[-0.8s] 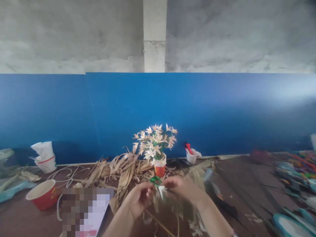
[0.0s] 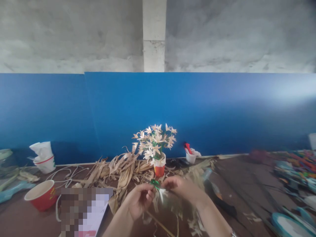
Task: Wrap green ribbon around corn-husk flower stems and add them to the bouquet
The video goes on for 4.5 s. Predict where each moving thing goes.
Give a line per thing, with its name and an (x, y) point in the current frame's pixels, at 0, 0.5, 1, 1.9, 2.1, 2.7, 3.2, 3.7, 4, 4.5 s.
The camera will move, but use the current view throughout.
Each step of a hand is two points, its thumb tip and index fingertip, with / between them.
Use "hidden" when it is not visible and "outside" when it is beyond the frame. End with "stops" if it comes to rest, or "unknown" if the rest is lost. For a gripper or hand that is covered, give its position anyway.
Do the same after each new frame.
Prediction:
green ribbon: (156, 183) (157, 184) (157, 184) (172, 199) (169, 200) (162, 205) (176, 192) (185, 186) stops
corn-husk flower stem: (161, 193) (162, 194) (161, 195) (156, 194) (161, 191) (146, 179) (135, 189) (131, 184) (134, 185) (136, 189)
left hand: (152, 188)/(151, 186) (153, 189)/(152, 187) (153, 189)/(152, 186) (152, 185)/(153, 179) (151, 183)/(151, 181) (138, 171)/(138, 172) (136, 179)/(132, 183) (135, 195)/(142, 196) (134, 202)/(143, 201) (145, 190)/(143, 199)
right hand: (164, 193)/(162, 190) (165, 196)/(161, 190) (167, 198)/(163, 191) (186, 188)/(186, 187) (188, 193)/(185, 187) (159, 197)/(157, 191) (176, 183)/(176, 182) (162, 188)/(160, 189) (166, 187)/(160, 184) (151, 194)/(147, 196)

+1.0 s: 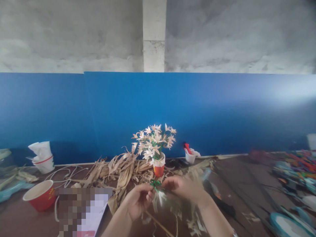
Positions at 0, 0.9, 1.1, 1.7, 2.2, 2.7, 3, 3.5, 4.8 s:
green ribbon: (157, 184) (171, 199) (168, 200) (162, 205) (175, 193) (184, 187) stops
corn-husk flower stem: (160, 196) (155, 194) (160, 191) (146, 179) (134, 189) (131, 184) (133, 185) (136, 189) (125, 182)
left hand: (152, 189)/(151, 187) (151, 185)/(152, 179) (150, 183)/(150, 181) (138, 171)/(137, 172) (135, 179)/(132, 183) (135, 195)/(141, 196) (134, 202)/(142, 201) (144, 190)/(143, 200) (131, 184)/(132, 184)
right hand: (166, 198)/(162, 191) (186, 188)/(185, 188) (187, 193)/(184, 187) (159, 197)/(156, 191) (176, 183)/(175, 182) (161, 188)/(160, 189) (165, 188)/(160, 184) (151, 194)/(147, 196) (168, 206)/(164, 209)

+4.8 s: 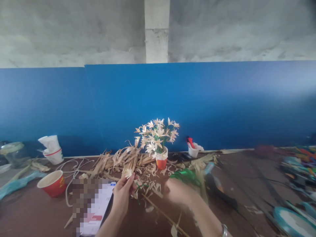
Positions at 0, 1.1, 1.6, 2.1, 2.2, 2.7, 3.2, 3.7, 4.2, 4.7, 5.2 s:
corn-husk flower stem: (129, 174) (136, 181) stops
left hand: (134, 176)/(135, 176) (148, 183)/(149, 187) (145, 182)/(146, 184) (146, 184)/(146, 185) (146, 184)/(147, 185) (147, 182)/(147, 187) (148, 183)/(148, 188) (147, 184)/(147, 188) (147, 183)/(146, 188) (147, 184)/(146, 188) (147, 184)/(146, 191)
right hand: (170, 196)/(167, 199) (193, 186)/(188, 184) (193, 181)/(189, 177) unknown

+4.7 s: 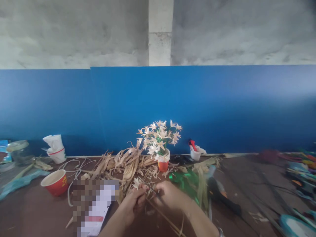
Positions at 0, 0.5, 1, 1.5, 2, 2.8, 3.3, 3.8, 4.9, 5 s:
corn-husk flower stem: (137, 184) (138, 184) (137, 184) (133, 182) (138, 184) (138, 183) (139, 184) (138, 183) (154, 171) (153, 171)
left hand: (148, 186)/(147, 191) (148, 186)/(147, 193) (148, 185)/(147, 192) (145, 182)/(145, 187) (149, 187)/(148, 194) (148, 185)/(148, 191) (153, 189)/(150, 196) (150, 183)/(153, 190) (157, 173)/(155, 178) (156, 172)/(155, 176)
right hand: (154, 202)/(154, 203) (156, 202)/(155, 205) (156, 201)/(155, 205) (162, 201)/(160, 192) (169, 199)/(168, 192) (152, 191)/(151, 194) (161, 188)/(160, 191) (158, 182)/(157, 186) (156, 181)/(155, 183) (156, 182)/(155, 183)

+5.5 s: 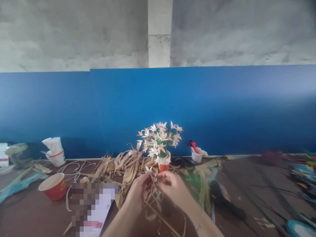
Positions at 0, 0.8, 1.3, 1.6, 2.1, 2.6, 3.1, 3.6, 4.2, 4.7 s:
corn-husk flower stem: (150, 173) (151, 173) (151, 173) (151, 173) (151, 173) (151, 174) (150, 174) (151, 175) (151, 172) (157, 175)
left hand: (150, 172)/(153, 175) (150, 172)/(154, 175) (152, 173)/(155, 175) (152, 173)/(154, 174) (153, 175)/(153, 175) (152, 177)/(153, 177) (152, 177)/(154, 176) (154, 178)/(156, 180) (156, 178)/(157, 176) (162, 182)/(162, 183)
right hand: (159, 185)/(156, 180) (158, 186)/(154, 188) (158, 186)/(155, 186) (159, 185)/(155, 187) (158, 185)/(154, 187) (159, 185)/(156, 190) (159, 186)/(159, 190) (159, 186)/(158, 192) (156, 181)/(151, 185) (158, 180)/(158, 181)

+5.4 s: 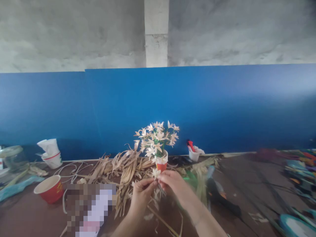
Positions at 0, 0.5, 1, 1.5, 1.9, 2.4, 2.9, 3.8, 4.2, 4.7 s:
black hot glue gun: (217, 192) (217, 192) (217, 192) (217, 192) (217, 192) (217, 192) (217, 192) (215, 178) (175, 190) (176, 190)
left hand: (160, 181)/(159, 182) (160, 183)/(158, 184) (161, 183)/(159, 189) (161, 183)/(161, 188) (162, 184)/(162, 190) (164, 187)/(165, 188) (162, 183)/(163, 188) (161, 184)/(160, 189) stops
right hand: (160, 174)/(161, 185) (164, 176)/(162, 179) (157, 180)/(158, 182) (157, 179)/(159, 182) (157, 179)/(161, 183) (158, 178)/(163, 183) (157, 177)/(160, 182) (210, 183)/(210, 177) (171, 195)/(173, 195) (171, 192)/(173, 194)

